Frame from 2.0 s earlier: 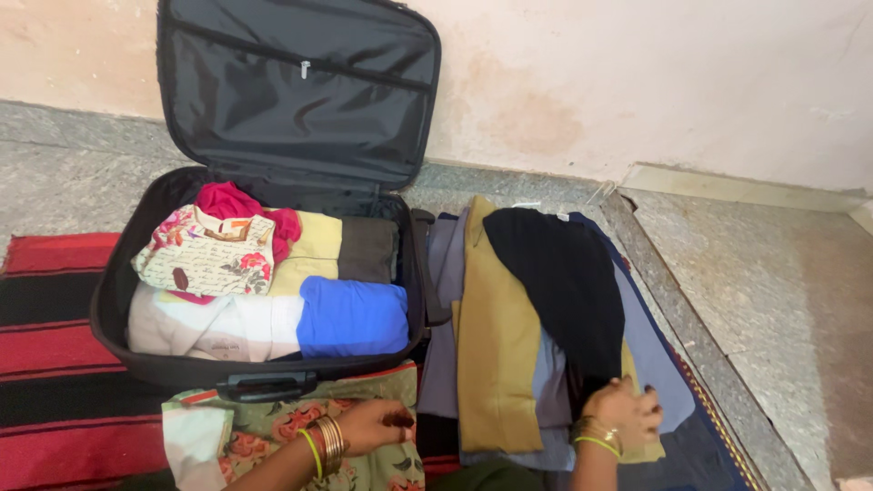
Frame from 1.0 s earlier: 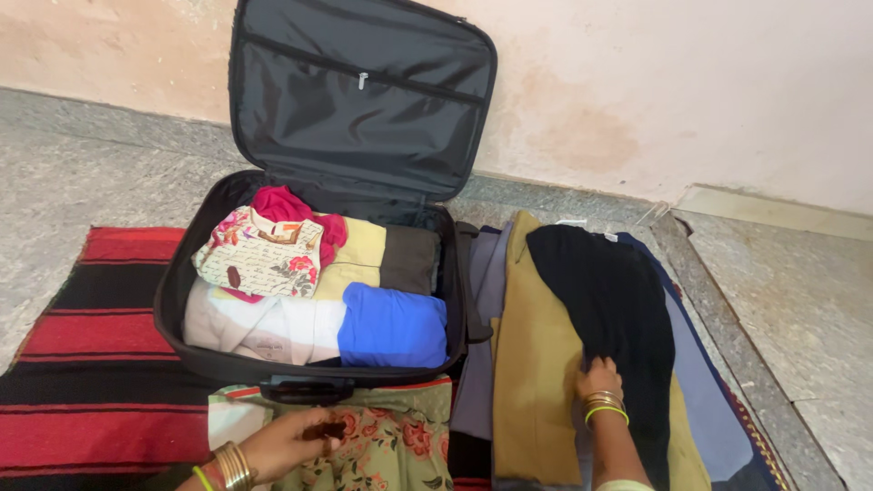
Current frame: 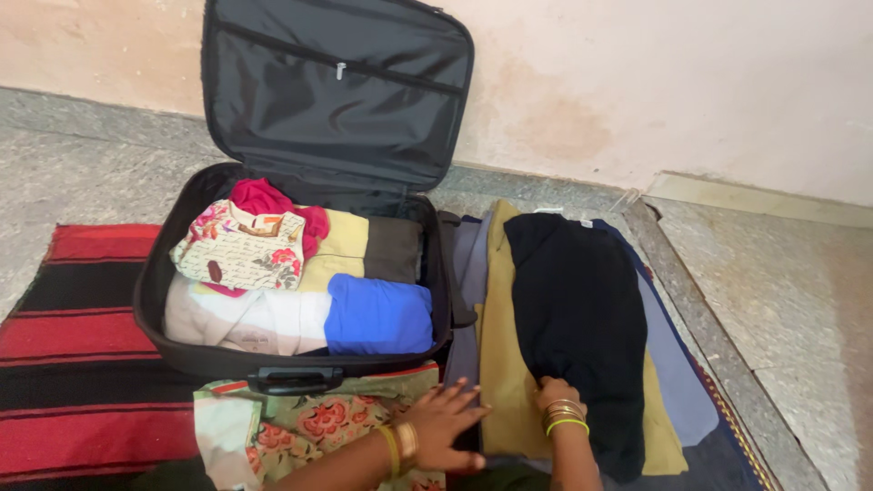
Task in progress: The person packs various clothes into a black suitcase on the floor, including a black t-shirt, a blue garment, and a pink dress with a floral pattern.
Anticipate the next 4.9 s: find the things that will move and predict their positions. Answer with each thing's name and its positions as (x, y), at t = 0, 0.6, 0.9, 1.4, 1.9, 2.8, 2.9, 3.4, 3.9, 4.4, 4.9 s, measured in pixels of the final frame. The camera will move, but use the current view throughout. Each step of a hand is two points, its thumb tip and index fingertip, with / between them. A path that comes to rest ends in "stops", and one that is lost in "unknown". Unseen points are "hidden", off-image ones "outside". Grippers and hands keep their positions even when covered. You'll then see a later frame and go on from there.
black t-shirt: (580, 316) (582, 314) (576, 313) (581, 323) (577, 328) (582, 349) (582, 348) (575, 340) stops
left hand: (479, 465)/(486, 406) (558, 418)/(547, 365) (554, 397)/(544, 375) (528, 359)/(520, 366) (522, 346)/(518, 349) (504, 433)/(493, 416) (489, 448)/(481, 432) (478, 451)/(476, 425) (478, 386)/(483, 365) (458, 354)/(462, 318) (457, 357)/(461, 319)
right hand: (537, 389)/(541, 379) (552, 363)/(560, 352) (544, 373)/(541, 362) (576, 416)/(528, 435) (663, 443)/(635, 427) (678, 466)/(674, 467) (676, 472)/(678, 479) (553, 367)/(566, 344) (492, 369)/(512, 347) (479, 349)/(489, 338) (481, 336)/(510, 320)

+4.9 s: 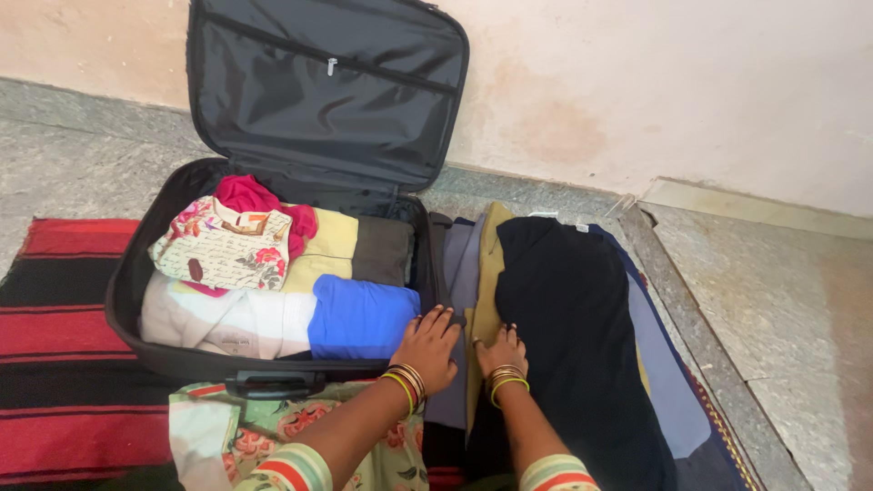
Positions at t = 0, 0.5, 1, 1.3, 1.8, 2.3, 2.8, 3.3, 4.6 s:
left hand: (450, 364)/(455, 324) (453, 359)/(454, 324) (405, 392)/(397, 332) (346, 411)/(339, 344) (265, 380)/(239, 326) (272, 375)/(235, 325) (272, 372)/(234, 327) (274, 370)/(237, 325) (279, 318)/(257, 290)
right hand: (475, 341)/(506, 324) (455, 354)/(468, 329) (451, 329)/(456, 306) (366, 360)/(384, 323) (361, 369)/(384, 338) (361, 367)/(385, 338) (361, 367)/(385, 339) (361, 366)/(384, 339) (334, 327)/(364, 284)

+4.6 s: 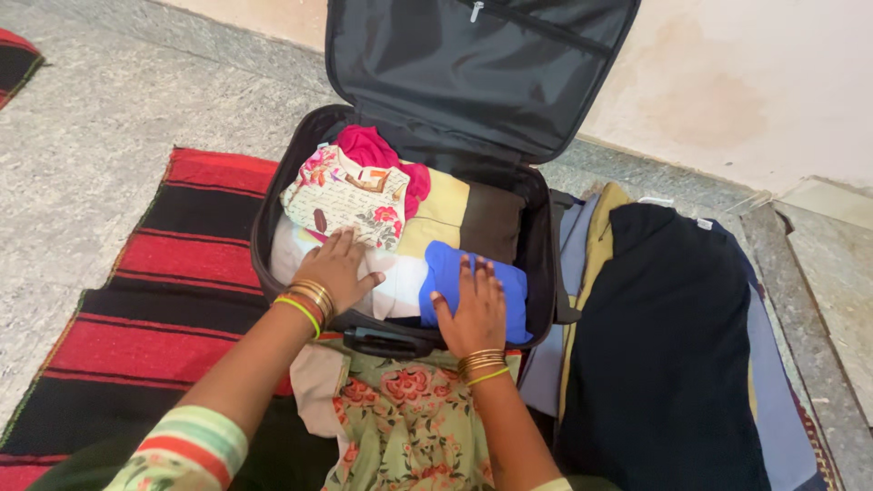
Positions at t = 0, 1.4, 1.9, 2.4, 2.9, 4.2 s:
pink dress with floral bodice: (355, 188) (355, 188) (355, 188) (352, 187) (351, 191) (361, 218)
left hand: (382, 275)/(361, 244) (361, 267)/(344, 232) (361, 277)/(347, 244) (363, 259)/(348, 225) (362, 280)/(357, 248) (372, 277)/(364, 263)
right hand: (435, 294)/(469, 255) (431, 314)/(453, 287) (430, 317)/(444, 299) stops

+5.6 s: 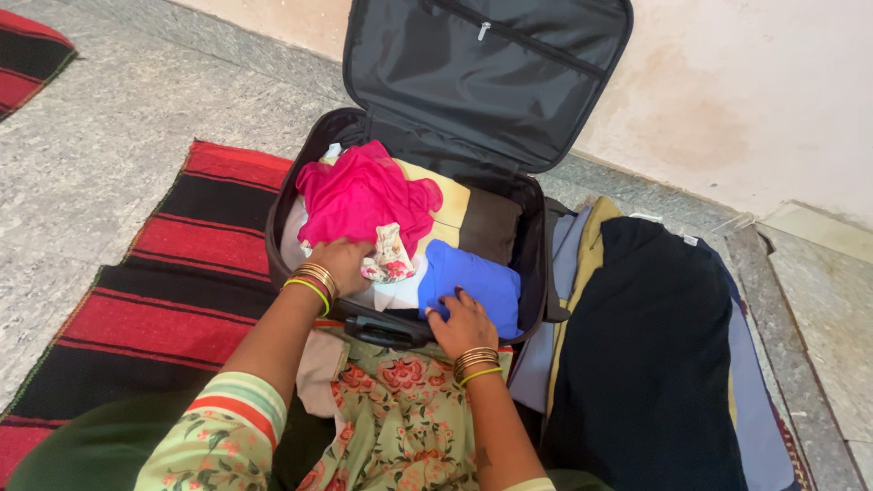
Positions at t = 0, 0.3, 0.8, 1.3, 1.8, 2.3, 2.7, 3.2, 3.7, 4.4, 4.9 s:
pink dress with floral bodice: (368, 211) (366, 217) (365, 218) (366, 222) (368, 229) (365, 230) (377, 239) (379, 240) (378, 237) (386, 243) (389, 248)
left hand: (367, 285)/(372, 253) (363, 271)/(373, 258) (360, 287)/(374, 270) (369, 293)/(390, 281) (402, 313)/(423, 296) (414, 319)/(420, 286) (404, 328)/(415, 286) (404, 316)/(416, 307) (387, 270)/(400, 274) stops
right hand: (429, 311)/(442, 299) (431, 311)/(441, 299) (425, 311)/(446, 290) (421, 318)/(449, 275) (432, 318)/(434, 302) (437, 321)/(445, 312) (467, 304)/(471, 296) (453, 309)/(462, 297) (444, 316)/(444, 306) (458, 303)/(454, 302) (441, 334)/(443, 306)

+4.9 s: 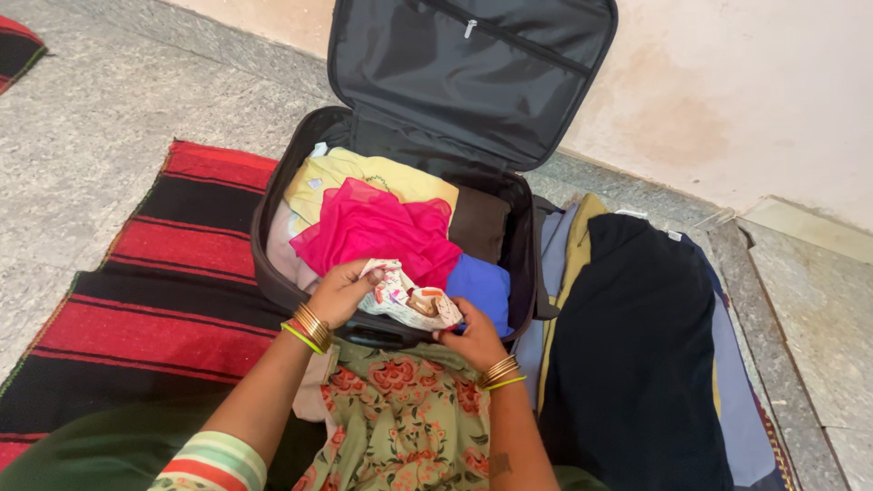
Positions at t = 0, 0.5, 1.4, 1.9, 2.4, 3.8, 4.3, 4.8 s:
pink dress with floral bodice: (382, 250) (382, 245) (403, 287) (403, 280) (402, 282) (401, 279) stops
left hand: (382, 273)/(396, 273) (366, 257)/(381, 255) (388, 385)/(405, 383) (395, 374)/(410, 344) (404, 303)/(399, 262) (314, 229)/(281, 189) (272, 240)/(261, 211) (273, 225)/(236, 212)
right hand: (435, 335)/(437, 307) (444, 313)/(446, 299) (486, 352)/(477, 343) (483, 333)/(479, 310) (450, 308)/(445, 285) (487, 279)/(493, 263) (500, 275)/(551, 256) (524, 271)/(555, 258)

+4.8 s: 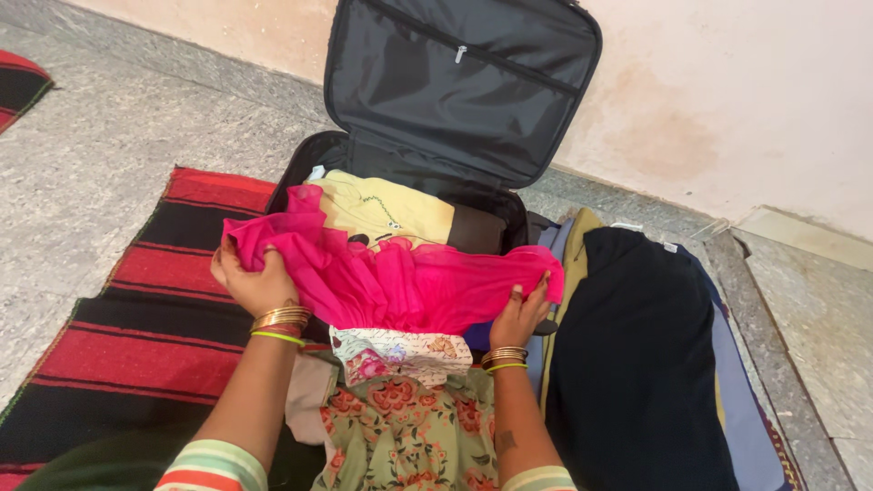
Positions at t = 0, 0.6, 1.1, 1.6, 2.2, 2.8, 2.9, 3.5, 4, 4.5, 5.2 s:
pink dress with floral bodice: (397, 293) (387, 292) (393, 290) (394, 293) (395, 278) (395, 286) (397, 287) (397, 284) (397, 286) (388, 286) (384, 279)
left hand: (265, 249)/(228, 236) (233, 261)/(203, 251) (382, 284)/(383, 267) (382, 287)/(382, 240) (364, 231)/(359, 205) (368, 284)/(368, 258) (352, 315)/(362, 283) (338, 342)/(379, 304) (357, 345)/(382, 323) (349, 347)/(374, 316) (349, 304)/(357, 291)
right hand: (516, 285)/(546, 271) (507, 290)/(535, 269) (500, 296)/(543, 278) (497, 306)/(532, 276) (505, 295)/(548, 276) (477, 292)/(516, 279) (470, 297)/(510, 279) (497, 315)/(535, 289) (471, 361)/(503, 344) (451, 365)/(468, 324) (459, 306)/(449, 303)

